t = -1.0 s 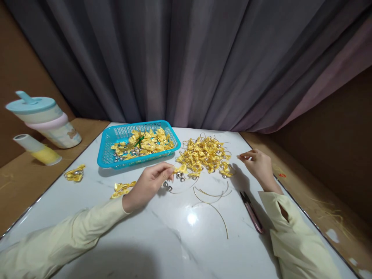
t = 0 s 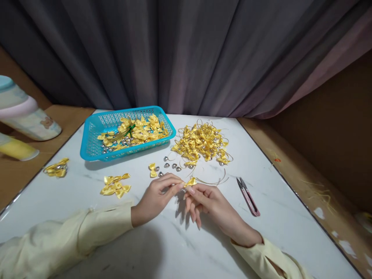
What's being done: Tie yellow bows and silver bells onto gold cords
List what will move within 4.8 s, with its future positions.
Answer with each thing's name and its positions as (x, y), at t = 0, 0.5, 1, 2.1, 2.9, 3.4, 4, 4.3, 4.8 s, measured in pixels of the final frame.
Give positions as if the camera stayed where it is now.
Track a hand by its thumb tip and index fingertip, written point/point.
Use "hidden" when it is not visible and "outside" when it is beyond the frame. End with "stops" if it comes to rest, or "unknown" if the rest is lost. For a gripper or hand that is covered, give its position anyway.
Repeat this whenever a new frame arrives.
yellow bow with silver bell: (189, 184) (189, 185) (190, 188) (190, 199) (190, 191) (185, 191) (185, 201) stops
left hand: (183, 185)/(185, 190) (183, 187)/(184, 193) (186, 187)/(186, 191) (188, 195)/(188, 198) (187, 202)/(192, 184) (185, 188)/(189, 199) (189, 192)/(188, 202) (188, 195)/(185, 199) (185, 194)/(187, 201)
right hand: (189, 186)/(188, 203) (186, 189)/(189, 211) (187, 206)/(192, 175) (195, 197)/(199, 210) (186, 199)/(190, 204) (193, 200)/(188, 201) (203, 200)/(194, 197) (224, 171)/(218, 175) unknown

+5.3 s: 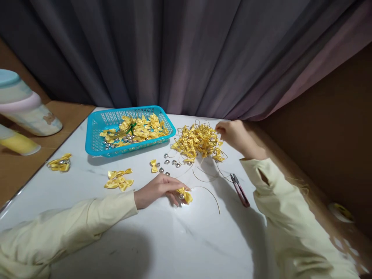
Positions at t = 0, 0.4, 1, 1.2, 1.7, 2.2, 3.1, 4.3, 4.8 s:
yellow bow with silver bell: (185, 195) (183, 195) (179, 202) stops
gold cord: (211, 193) (211, 193) (219, 210) (213, 204) (221, 214) (202, 182) (207, 172) (207, 190) (206, 197)
left hand: (185, 186)/(191, 192) (185, 186)/(185, 196) (175, 201)/(185, 203) (182, 186)/(197, 186) (209, 186)/(207, 190) (197, 169)/(198, 175) (197, 176)/(201, 176) (204, 189)/(198, 184) (205, 199)/(198, 197)

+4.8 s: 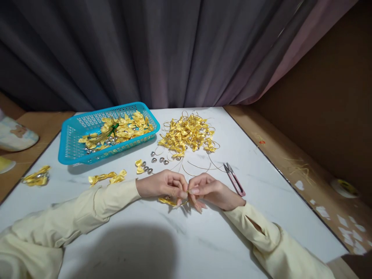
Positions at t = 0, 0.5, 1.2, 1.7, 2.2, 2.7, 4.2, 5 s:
gold cord: (188, 195) (186, 199) (162, 186) (161, 183) (161, 178) stops
left hand: (188, 196)/(184, 194) (186, 206)/(182, 205) (161, 195)/(162, 195) (161, 190)/(157, 196) (159, 180)/(161, 186) (157, 184)/(163, 189) (154, 182)/(158, 193) (152, 181)/(154, 194)
right hand: (192, 191)/(192, 199) (187, 195)/(187, 206) (159, 186)/(168, 196) (165, 183)/(162, 188) (159, 177)/(164, 187) (165, 179)/(165, 189) (163, 182)/(165, 192) (163, 180)/(159, 187)

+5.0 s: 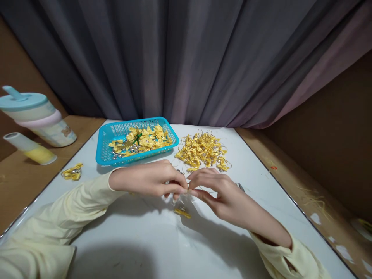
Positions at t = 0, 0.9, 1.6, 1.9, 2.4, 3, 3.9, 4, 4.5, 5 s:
yellow bow with silver bell: (182, 212) (187, 209) (192, 199) (192, 193) (189, 192) (189, 192) (190, 193) (190, 193) stops
gold cord: (188, 191) (190, 225) (187, 209) (190, 202) (191, 203) (190, 201) (189, 203) (189, 203) (189, 206) (188, 207)
left hand: (183, 191)/(183, 203) (184, 206)/(182, 213) (191, 195)/(190, 203) (190, 192)/(187, 202) (189, 193)/(190, 201) (188, 192)/(187, 201) (186, 195)/(187, 201) (187, 195)/(187, 201) stops
right hand: (192, 191)/(188, 197) (192, 223)/(194, 233) (198, 199)/(195, 206) (196, 195)/(194, 202) (197, 195)/(193, 201) (199, 195)/(193, 198) (194, 194)/(196, 191) (193, 195)/(197, 187) (192, 196)/(195, 186) (193, 198)/(195, 188)

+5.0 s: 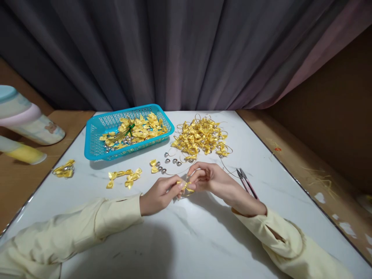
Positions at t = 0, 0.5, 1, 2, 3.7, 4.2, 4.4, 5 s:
yellow bow with silver bell: (186, 186) (186, 185) (187, 185) (184, 185) (177, 171) (173, 162) (176, 166) (179, 170)
gold cord: (184, 197) (184, 197) (187, 196) (185, 196) (182, 181) (181, 172) (181, 179) (183, 183)
left hand: (184, 184)/(183, 194) (182, 184)/(183, 192) (183, 184)/(182, 193) (183, 183)/(180, 192) (176, 171)/(176, 178) (171, 161)/(173, 169) (175, 166)/(175, 174) (179, 169)/(178, 179)
right hand: (189, 188)/(190, 177) (189, 187)/(190, 178) (194, 190)/(183, 180) (244, 82)/(239, 71) outside (189, 229)/(190, 236) (198, 190)/(193, 197) (196, 184)/(192, 188)

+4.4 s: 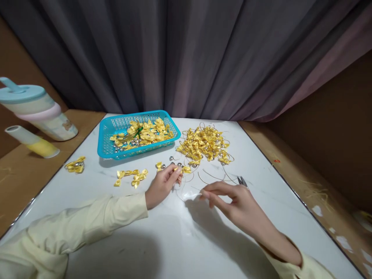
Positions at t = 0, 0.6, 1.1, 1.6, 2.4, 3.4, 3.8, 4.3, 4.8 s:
yellow bow with silver bell: (183, 169) (185, 173) (186, 174) stops
gold cord: (187, 181) (189, 185) (189, 187) stops
left hand: (182, 169)/(182, 176) (186, 172)/(184, 181) stops
right hand: (204, 192)/(199, 199) (202, 187)/(197, 191) (200, 187)/(195, 192) (199, 187)/(194, 190) (198, 186)/(195, 191) stops

